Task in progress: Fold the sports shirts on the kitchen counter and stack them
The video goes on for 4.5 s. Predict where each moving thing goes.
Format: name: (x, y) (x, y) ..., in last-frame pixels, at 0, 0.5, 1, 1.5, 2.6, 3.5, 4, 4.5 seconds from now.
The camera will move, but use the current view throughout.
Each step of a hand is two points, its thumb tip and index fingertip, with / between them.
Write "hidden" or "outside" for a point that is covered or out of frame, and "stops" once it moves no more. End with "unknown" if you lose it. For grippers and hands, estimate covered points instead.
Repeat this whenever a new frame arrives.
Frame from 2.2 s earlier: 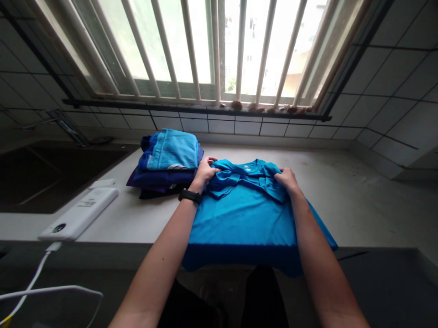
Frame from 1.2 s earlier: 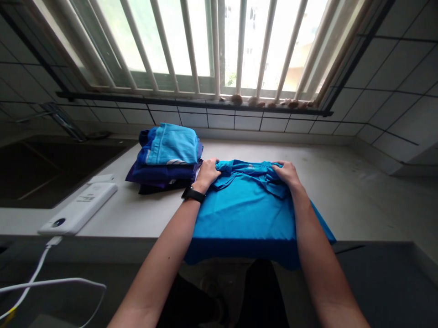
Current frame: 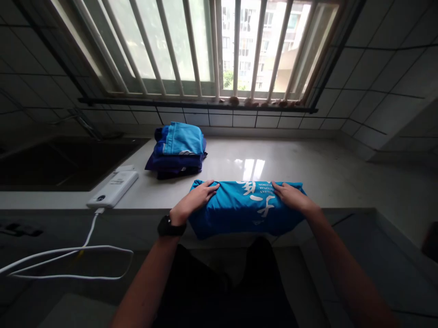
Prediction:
bright blue sports shirt: (246, 206) (245, 194) (245, 192) (248, 184) (248, 187) (250, 186) (250, 187) (248, 189)
left hand: (215, 192)/(222, 188) (215, 168)/(219, 167) (219, 184)/(222, 180) (226, 181)/(226, 172) (217, 193)/(218, 193) (217, 181)/(223, 175) (229, 173)/(227, 168) unknown
right hand: (274, 191)/(270, 184) (269, 167)/(267, 164) (267, 179)/(270, 172) (273, 176)/(269, 164) (286, 183)/(285, 179) (278, 177)/(278, 170) (277, 186)/(276, 185) (274, 195)/(275, 189)

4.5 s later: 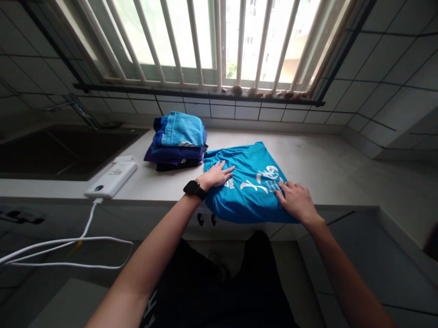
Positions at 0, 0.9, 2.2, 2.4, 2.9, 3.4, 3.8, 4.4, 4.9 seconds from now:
bright blue sports shirt: (248, 182) (243, 178) (237, 174) (236, 173) (249, 187) (246, 184) (245, 182) stops
right hand: (275, 189)/(276, 183) (282, 205)/(266, 197) (253, 177)/(254, 167) (253, 176)/(254, 167) (248, 171)/(241, 165) (276, 210)/(257, 197) (274, 188)/(268, 190) (252, 189)/(250, 177) (263, 193)/(267, 184)

